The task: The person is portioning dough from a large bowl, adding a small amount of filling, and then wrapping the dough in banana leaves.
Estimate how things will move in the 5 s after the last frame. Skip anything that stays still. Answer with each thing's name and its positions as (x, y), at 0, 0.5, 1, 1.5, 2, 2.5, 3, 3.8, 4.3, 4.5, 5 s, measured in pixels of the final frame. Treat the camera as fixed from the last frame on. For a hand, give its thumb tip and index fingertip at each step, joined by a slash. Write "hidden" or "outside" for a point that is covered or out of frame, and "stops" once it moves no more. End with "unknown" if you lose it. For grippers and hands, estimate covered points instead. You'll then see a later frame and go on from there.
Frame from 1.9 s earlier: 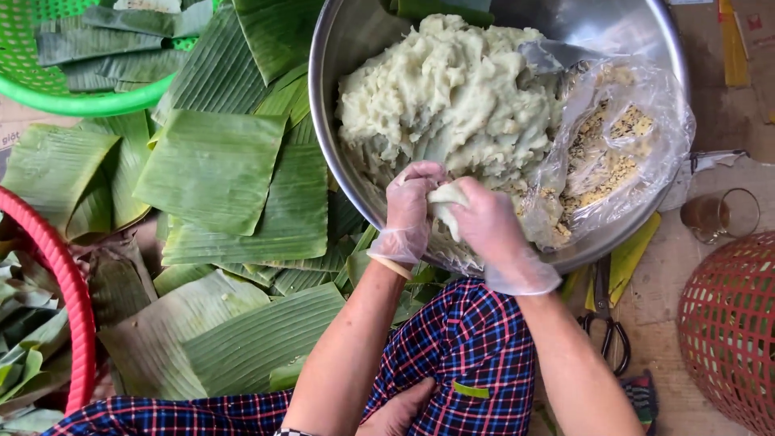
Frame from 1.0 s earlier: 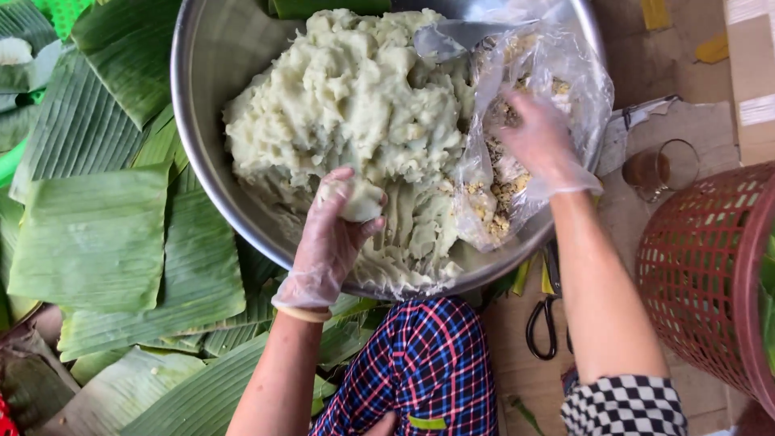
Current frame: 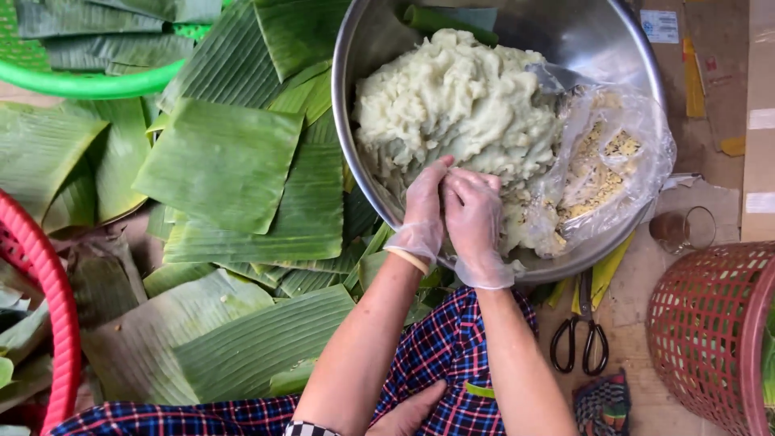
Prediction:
small portion of pale dough: (451, 186) (450, 184) (435, 189) (444, 184) (388, 205) (163, 195) (110, 320) (165, 291) (233, 266) (235, 260) (208, 304)
light green banana leaf wrapper: (220, 163) (220, 163) (220, 163) (220, 163) (220, 163) (176, 150) (139, 234) (216, 248) (256, 244) (255, 237) (225, 254)
left hand: (443, 164)/(448, 154) (420, 165)/(426, 140) (403, 156)/(419, 136) (435, 162)/(445, 140) (134, 201)/(130, 198) (155, 185)/(147, 197) (46, 297)/(108, 254) (109, 277)/(148, 247) (183, 233)/(226, 246) (185, 228)/(227, 236) (168, 252)/(219, 251)
right hand: (446, 187)/(442, 181) (448, 183)/(449, 156) (439, 191)/(454, 147) (442, 180)/(457, 143) (390, 198)/(385, 167) (159, 192)/(140, 175) (90, 334)/(57, 290) (353, 194)/(354, 181) (347, 209)/(342, 196) (370, 240)/(361, 226) (187, 296)/(164, 287)

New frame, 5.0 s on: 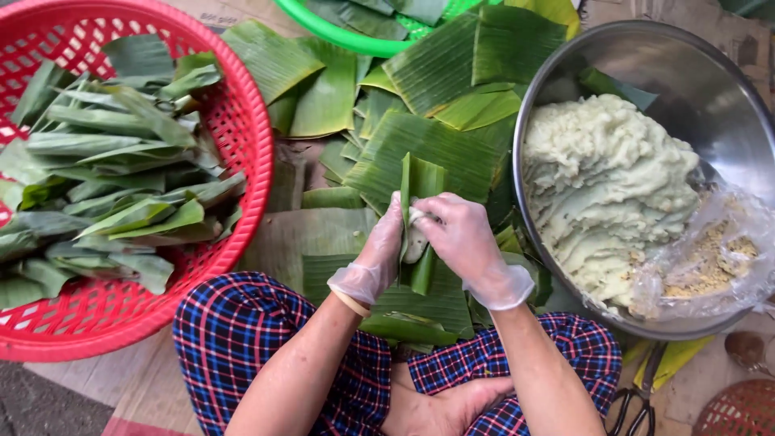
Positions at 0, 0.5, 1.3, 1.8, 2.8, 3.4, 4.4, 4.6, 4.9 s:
small portion of pale dough: (414, 236) (410, 229) (398, 229) (416, 219) (418, 226) (434, 229) (416, 220) hidden hidden
light green banana leaf wrapper: (421, 208) (416, 217) (402, 218) (421, 216) (422, 215) (454, 229) (429, 219) (428, 222) (425, 204)
left hand: (399, 188)/(420, 204) (386, 188)/(407, 203) (391, 188)/(398, 196) (409, 185)/(412, 197) (404, 188)/(423, 210) (430, 203)/(437, 205) (403, 184)/(421, 202) (417, 187)/(416, 190) (424, 189)/(408, 178)
right hand: (421, 222)/(413, 209) (424, 238)/(419, 202) (535, 208)/(535, 194) (519, 223)/(517, 217) (431, 228)/(428, 202) (531, 224)/(537, 205) (460, 216)/(464, 184) (434, 229)/(436, 212) (425, 242)/(431, 229)

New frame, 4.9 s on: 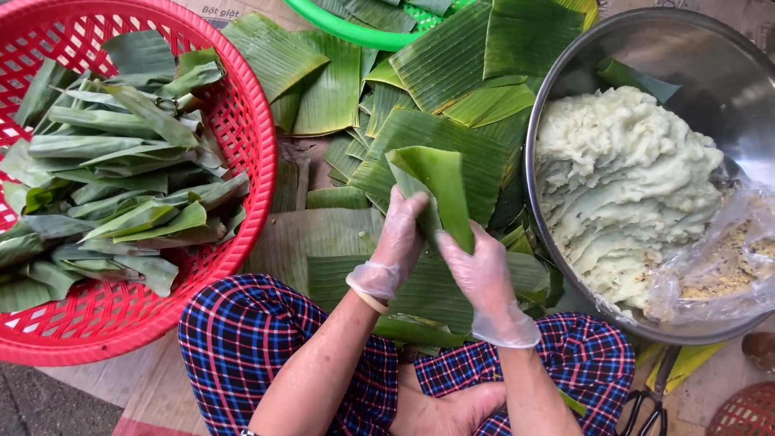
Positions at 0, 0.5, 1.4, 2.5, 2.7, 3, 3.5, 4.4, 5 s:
light green banana leaf wrapper: (436, 200) (422, 211) (426, 225) (479, 227) (466, 242) (473, 249) (481, 267) (505, 348) (527, 330)
black scissors: (655, 392) (655, 392) (655, 392) (655, 392) (655, 392) (655, 392) (660, 400) (581, 375) (592, 375)
left hand: (434, 184)/(417, 173) (429, 205)/(422, 186) (422, 191)/(427, 203) (469, 232)/(462, 209) (456, 231)/(453, 213) (462, 235)/(469, 223) (477, 245)/(480, 244) (505, 334)/(508, 338) (500, 326)/(514, 320)
right hand: (436, 241)/(442, 228) (446, 238)/(443, 231) (416, 261)/(423, 252) (468, 252)/(458, 234) (539, 291)/(539, 267) (644, 408)/(661, 411) (625, 419)/(650, 422) (551, 415)/(564, 390) (544, 419)/(551, 370)

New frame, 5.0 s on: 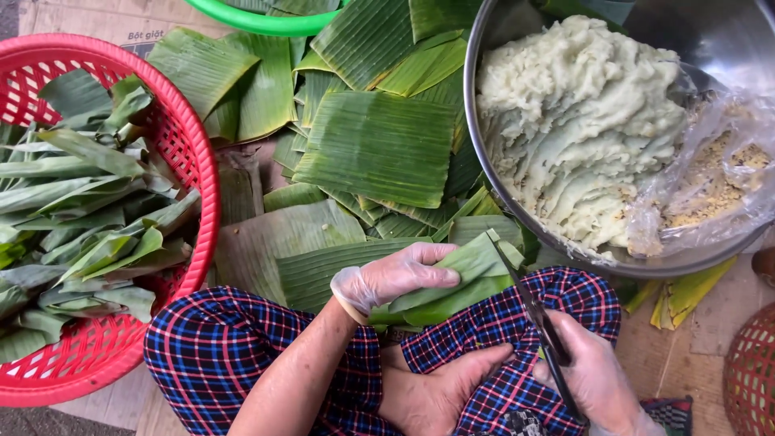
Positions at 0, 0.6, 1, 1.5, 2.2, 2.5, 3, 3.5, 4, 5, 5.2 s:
light green banana leaf wrapper: (458, 281) (427, 295) (419, 260) (368, 226) (30, 245) stops
black scissors: (536, 315) (517, 304) (596, 345) hidden hidden hidden hidden hidden hidden hidden hidden
square ribbed banana leaf piece: (377, 148) (377, 148) (377, 148) (377, 148) (377, 148) (377, 148) (381, 105) (374, 151) (398, 36) outside outside
long wide banana leaf: hidden hidden hidden hidden hidden hidden hidden hidden hidden (311, 137) (298, 110)
bunch of banana leaf scraps: hidden hidden hidden hidden hidden hidden hidden hidden (410, 157) (356, 100) (328, 98)
left hand: (452, 283)/(470, 275) (435, 280)/(458, 271) (422, 206)/(425, 227) (322, 188)/(341, 202) (294, 116)/(288, 125) (273, 79)/(269, 85) (430, 184)/(422, 189) (311, 167)/(288, 148) outside (288, 109)/(297, 118) (294, 106)/(297, 112)
right hand: (524, 370)/(534, 320) (551, 334)/(544, 309) (642, 350)/(645, 357) (341, 229)/(352, 206) (505, 215)/(509, 196) (515, 215)/(523, 195) (508, 212)/(517, 189) (504, 211)/(512, 187) (499, 221)/(506, 196) (420, 106)/(416, 91) (398, 141)/(399, 115)

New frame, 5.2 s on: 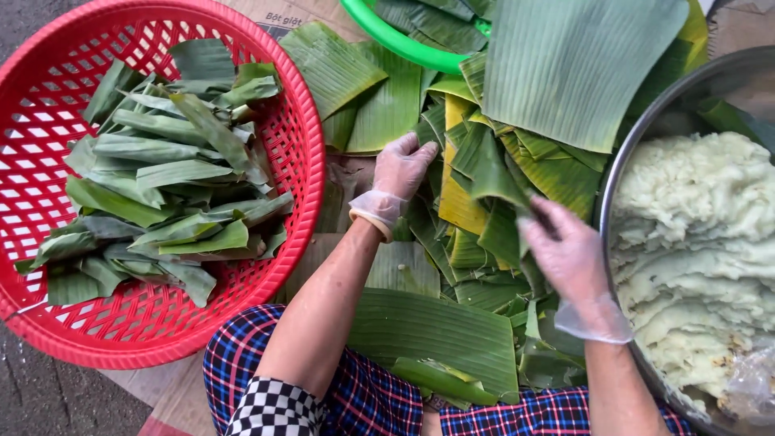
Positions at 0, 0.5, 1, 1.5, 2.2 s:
long wide banana leaf: (431, 151) (479, 177) (487, 306) (574, 330) (529, 257)
bunch of banana leaf scraps: (515, 182) (648, 279) stops
left hand: (431, 147)/(428, 152) (517, 252)/(513, 243) outside (413, 232)/(413, 198) (439, 194)/(432, 173)
right hand: (533, 225)/(542, 197) (614, 312)/(629, 291) (577, 411)/(587, 392) outside (532, 183)/(538, 186)

